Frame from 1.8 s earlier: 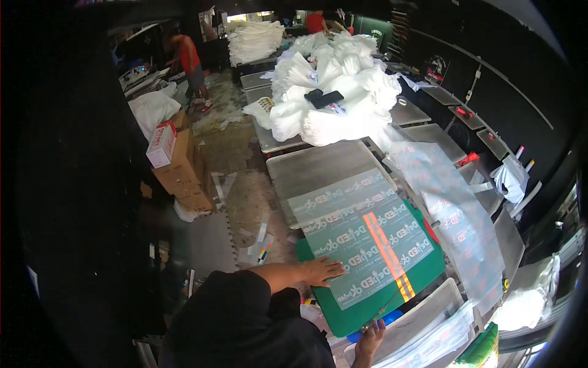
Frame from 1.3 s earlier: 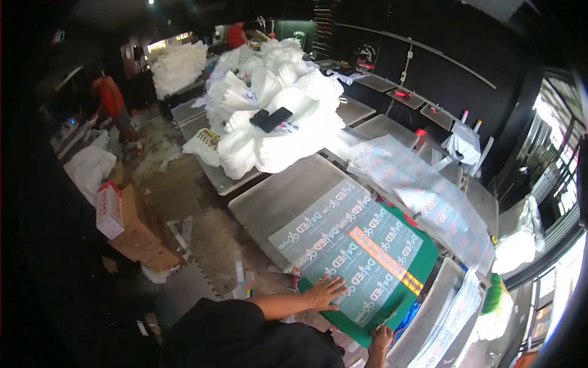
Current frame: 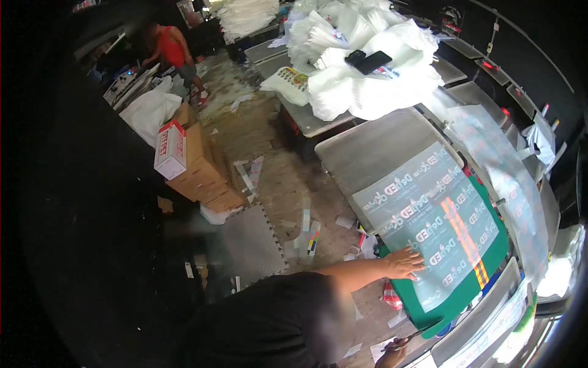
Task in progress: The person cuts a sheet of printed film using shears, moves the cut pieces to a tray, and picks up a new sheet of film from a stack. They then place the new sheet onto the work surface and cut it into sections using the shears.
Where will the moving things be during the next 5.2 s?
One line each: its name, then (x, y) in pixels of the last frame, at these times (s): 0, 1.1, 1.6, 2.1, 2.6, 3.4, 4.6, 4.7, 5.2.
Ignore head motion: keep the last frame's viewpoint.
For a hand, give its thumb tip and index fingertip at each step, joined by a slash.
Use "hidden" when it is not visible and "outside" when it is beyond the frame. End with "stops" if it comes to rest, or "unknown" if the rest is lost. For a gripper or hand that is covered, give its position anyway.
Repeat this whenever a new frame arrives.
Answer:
metal shears: (409, 338) (409, 330) (391, 321) (403, 309) (414, 301) (422, 296) (436, 284) (437, 283) (445, 275)
left hand: (413, 278)/(424, 263) (418, 280)/(431, 267) (419, 277)/(428, 265) (414, 283)/(430, 269) (419, 290)/(423, 289) (413, 294)/(424, 289) (405, 305)/(416, 292) stops
right hand: (399, 341)/(398, 337) (388, 336)/(385, 337) (380, 333)/(370, 330) (392, 312)/(383, 317) (407, 306)/(395, 309) (414, 299)/(404, 303) (427, 288)/(419, 295) (428, 287)/(420, 294) (438, 279)/(428, 286)

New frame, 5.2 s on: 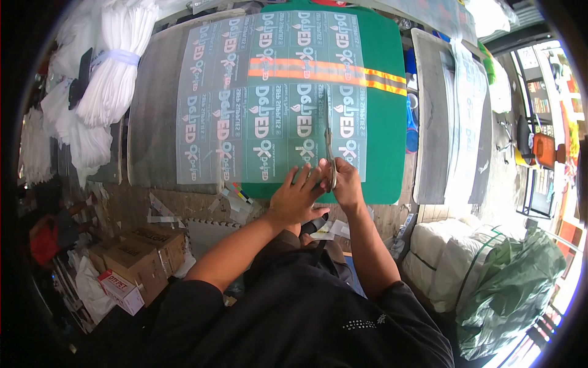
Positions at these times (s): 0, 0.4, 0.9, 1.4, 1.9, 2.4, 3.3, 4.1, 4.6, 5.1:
metal shears: (328, 140) (329, 123) (326, 81) (325, 67) (326, 55) (326, 41) (356, 50) (368, 192) (294, 235) (286, 224)
printed translucent film sheet: (272, 96) (272, 93) (270, 89) (270, 89) (271, 88) (270, 88) (252, 87) (245, 115) (247, 118) (238, 123)
left hand: (326, 207)/(322, 184) (326, 207)/(333, 177) (326, 209)/(333, 176) unknown
right hand: (321, 158)/(323, 171) (321, 138)/(323, 152) (320, 90)/(321, 107) (320, 76)/(320, 93) (321, 61)/(319, 78) (321, 46)/(320, 64) (343, 74)/(357, 79) (343, 217)/(349, 213) (291, 257)/(289, 254) (276, 242)/(280, 244)

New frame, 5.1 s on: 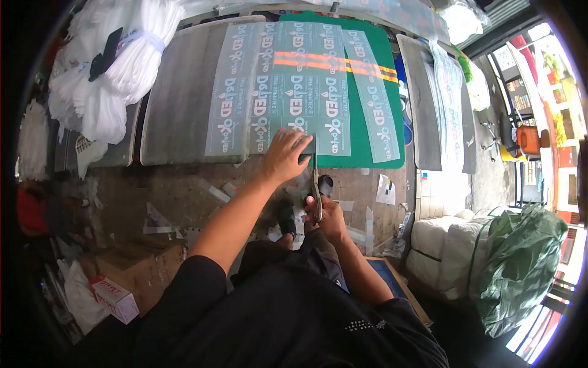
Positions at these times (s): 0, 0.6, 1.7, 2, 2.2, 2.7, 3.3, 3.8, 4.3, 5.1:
metal shears: (316, 179) (317, 163) (318, 142) (317, 138) (317, 131) (317, 118) (318, 94) (318, 69) (318, 58) (318, 50)
left hand: (308, 150)/(308, 132) (308, 152)/(310, 149) (316, 174)/(321, 146) (315, 178)/(318, 151) (317, 179)/(316, 152) (319, 176)/(316, 150) (319, 176)/(322, 146) (318, 174)/(322, 144) (319, 170)/(322, 144) (320, 166)/(321, 145)
right hand: (309, 195)/(308, 205) (310, 174)/(310, 187) (312, 156)/(310, 168) (311, 152)/(311, 162) (311, 143)/(310, 155) (311, 129)/(310, 143) (312, 98)/(311, 114) (313, 72)/(311, 88) (313, 61)/(311, 77) (314, 52)/(311, 67)

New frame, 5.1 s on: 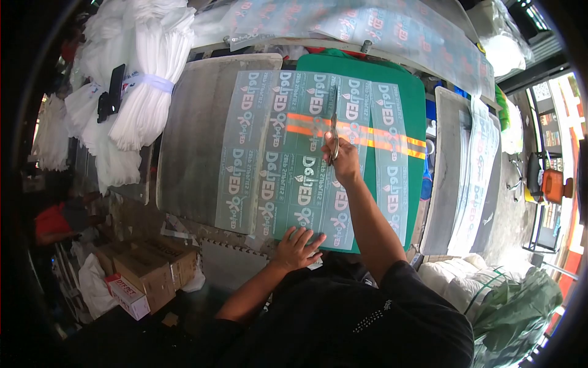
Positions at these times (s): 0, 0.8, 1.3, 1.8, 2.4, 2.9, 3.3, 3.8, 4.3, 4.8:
metal shears: (334, 124) (338, 113) (358, 130) (367, 195) (352, 205) hidden hidden hidden hidden hidden
printed translucent film sheet: (294, 156) (277, 155) (277, 160) (249, 174) stops
left hand: (319, 251)/(323, 235) (321, 251)/(324, 234) (320, 253)/(324, 235) (292, 269)/(289, 254) (262, 341)/(265, 341) (293, 333)/(290, 332) (286, 332)/(290, 332) (284, 328)/(284, 327) (289, 332)/(289, 333) (287, 335)/(288, 336)
right hand: (328, 131)/(324, 145) (332, 113)/(325, 127) (348, 141)/(357, 149) (358, 217)/(365, 215) (316, 225)/(321, 209) (312, 289)/(319, 282) (275, 298)/(280, 289) (316, 272)/(320, 265) (293, 277)/(299, 269) (273, 273)/(273, 260)

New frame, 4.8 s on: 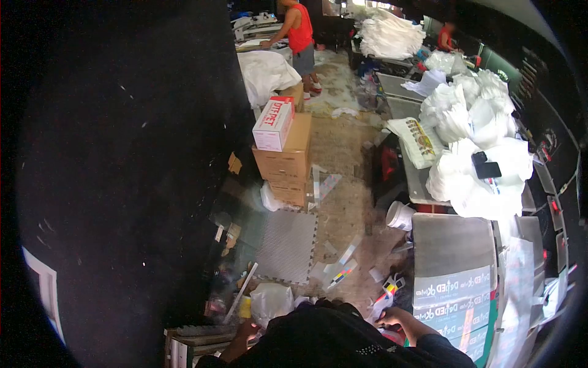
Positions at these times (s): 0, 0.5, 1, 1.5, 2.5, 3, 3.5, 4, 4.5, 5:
left hand: (262, 324)/(255, 322) (274, 303)/(270, 302) (244, 315)/(240, 315) (260, 334)/(257, 335) (276, 258)/(273, 263) (284, 275)/(283, 281) (275, 287)/(272, 291) (279, 310)/(276, 314) unknown
right hand: (374, 325)/(378, 321) (380, 318)/(376, 318) (350, 265)/(351, 262) (364, 299)/(366, 297) (370, 213)/(376, 222) (363, 206)/(367, 210) (363, 223)/(368, 227) (367, 250)/(370, 255) (344, 247)/(349, 256) (333, 240)/(340, 251)

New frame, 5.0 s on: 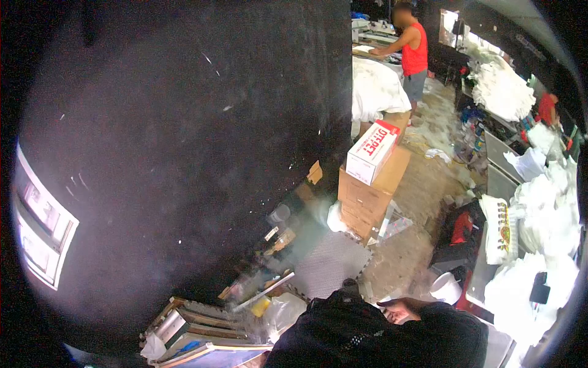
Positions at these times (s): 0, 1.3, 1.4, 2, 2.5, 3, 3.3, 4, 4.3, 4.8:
right hand: (378, 301)/(377, 313) (417, 273)/(412, 285) (424, 272)/(412, 283) (421, 279)/(412, 288) (425, 277)/(419, 286) (429, 276)/(425, 285) (428, 278)/(424, 286) (414, 295)/(412, 302) (410, 300)/(409, 306) (405, 312)/(403, 318)

